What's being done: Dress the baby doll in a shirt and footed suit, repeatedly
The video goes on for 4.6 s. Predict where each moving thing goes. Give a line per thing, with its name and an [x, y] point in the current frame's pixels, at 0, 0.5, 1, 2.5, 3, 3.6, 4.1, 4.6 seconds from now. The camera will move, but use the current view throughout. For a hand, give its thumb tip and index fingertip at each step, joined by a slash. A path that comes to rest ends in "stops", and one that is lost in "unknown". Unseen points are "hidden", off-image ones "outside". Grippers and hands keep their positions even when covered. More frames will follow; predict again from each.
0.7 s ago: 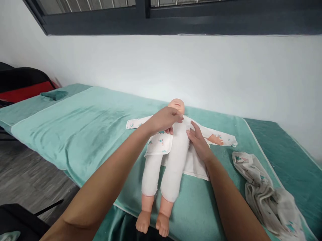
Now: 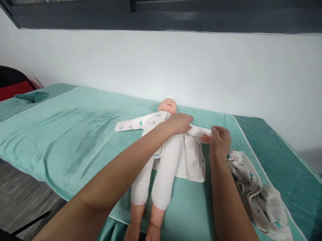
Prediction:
white patterned baby shirt: [174, 144] [177, 146] [182, 147] [164, 133] [161, 133] [159, 136] stops
left hand: [189, 126]/[191, 124] [190, 123]/[196, 120] [185, 127]/[188, 127] [150, 131]/[155, 126] [151, 154]/[156, 149] [141, 159]/[146, 156] [136, 153]/[138, 163] [145, 126]/[146, 124]
right hand: [211, 127]/[212, 127] [208, 131]/[208, 133] [216, 128]/[221, 136] [166, 150]/[161, 150] [174, 158]/[174, 152] [173, 170]/[172, 159] [179, 165]/[177, 165] [188, 132]/[185, 132]

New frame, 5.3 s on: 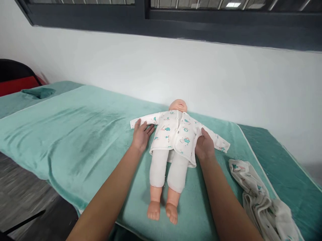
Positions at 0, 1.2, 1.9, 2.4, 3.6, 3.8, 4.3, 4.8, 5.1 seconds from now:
white patterned baby pants: [259, 201] [259, 201] [259, 201] [259, 201] [260, 201] [245, 184] [231, 197] stops
left hand: [147, 121]/[142, 118] [139, 123]/[131, 116] [142, 125]/[143, 119] [143, 127]/[144, 121] [153, 144]/[157, 141] [154, 147]/[157, 139] [161, 142]/[164, 138] [158, 141]/[162, 132] [147, 132]/[151, 136]
right hand: [201, 127]/[195, 122] [216, 133]/[226, 127] [189, 134]/[187, 129] [188, 134]/[186, 129] [261, 208]/[279, 209] [241, 191]/[248, 184] [184, 149]/[180, 145] [192, 147]/[192, 146] [195, 149]/[201, 145]

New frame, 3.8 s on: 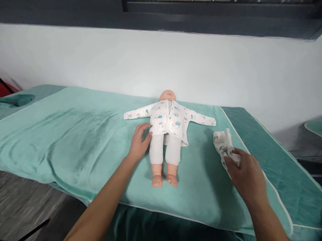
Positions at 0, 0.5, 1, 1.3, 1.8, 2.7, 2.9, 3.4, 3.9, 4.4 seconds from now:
white patterned baby shirt: [170, 119] [168, 115] [167, 116] [165, 117] [166, 117] [165, 124] stops
white patterned baby pants: [226, 149] [216, 159] [216, 159] [216, 159] [216, 159] [220, 158] [225, 162] [207, 166] [161, 137] [122, 149]
left hand: [151, 133]/[153, 126] [156, 128]/[158, 125] [153, 128]/[156, 120] [143, 122]/[146, 125] [144, 131]/[140, 123] [148, 146]/[155, 144] [150, 161]/[158, 160] [193, 175]/[195, 144] unknown
right hand: [224, 155]/[229, 149] [177, 131]/[173, 129] [183, 128]/[184, 128] [186, 129]/[191, 126] [182, 134]/[186, 126] [222, 176]/[210, 164] [231, 173]/[230, 163] [222, 156]/[220, 144] unknown

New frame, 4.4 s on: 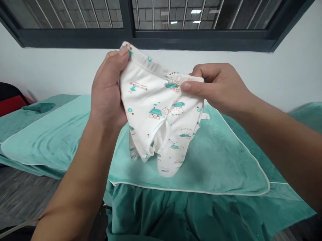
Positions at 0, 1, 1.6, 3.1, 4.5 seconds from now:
white patterned baby pants: [161, 110] [165, 140] [163, 140] [168, 138] [169, 160]
left hand: [127, 48]/[127, 66] [173, 106]/[169, 110] [166, 106]/[167, 108] [170, 108]/[174, 110] [184, 151]/[186, 147]
right hand: [177, 83]/[199, 92] [170, 109]/[173, 118] [174, 131]/[171, 133] [174, 117]/[169, 120] [191, 142]/[186, 142]

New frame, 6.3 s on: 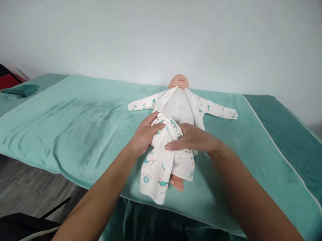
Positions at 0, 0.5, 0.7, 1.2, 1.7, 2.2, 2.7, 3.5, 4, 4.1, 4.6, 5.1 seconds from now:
white patterned baby pants: [165, 155] [171, 153] [167, 154] [172, 180] [173, 198] [169, 189] [167, 188] [168, 161] [167, 164] [166, 166] [165, 157] [167, 159]
left hand: [167, 123]/[165, 120] [171, 149]/[170, 139] [157, 133]/[155, 130] [161, 162]/[160, 157] [157, 188]/[162, 182] [158, 186]/[160, 175] [152, 182]/[149, 180] [151, 134]/[154, 130] [152, 145]/[150, 151] [154, 152]/[151, 161] [153, 132]/[151, 136] [159, 160]/[154, 170]
right hand: [166, 147]/[165, 142] [169, 129]/[171, 132] [164, 134]/[162, 135] [165, 150]/[171, 151] [170, 161]/[171, 160] [171, 159]/[172, 161] [169, 170]/[169, 164] [177, 142]/[172, 139] [165, 156]/[166, 141] [166, 162]/[165, 148] [169, 147]/[172, 148] [172, 139]/[175, 141]

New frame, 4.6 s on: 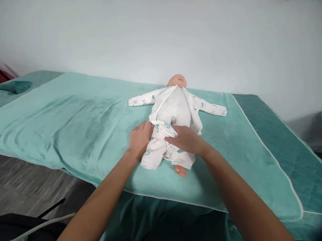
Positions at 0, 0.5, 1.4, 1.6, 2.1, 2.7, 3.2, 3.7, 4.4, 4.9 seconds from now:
white patterned baby pants: [164, 146] [166, 146] [165, 147] [165, 146] [167, 145] [172, 146] [172, 146] [172, 146] [172, 145] [172, 148]
left hand: [152, 125]/[150, 130] [160, 149]/[155, 159] [145, 134]/[144, 139] [150, 153]/[148, 155] [148, 146]/[150, 148] [146, 118]/[146, 115] [160, 101]/[156, 106] [138, 100]/[138, 102] [156, 120]/[156, 120] [156, 135]/[155, 136]
right hand: [168, 137]/[171, 138] [170, 130]/[173, 132] [169, 141]/[171, 142] [169, 141]/[169, 141] [168, 145]/[170, 142] [187, 117]/[188, 123] [190, 103]/[193, 108] [214, 105]/[211, 111] [188, 132]/[190, 135] [188, 140]/[184, 135]

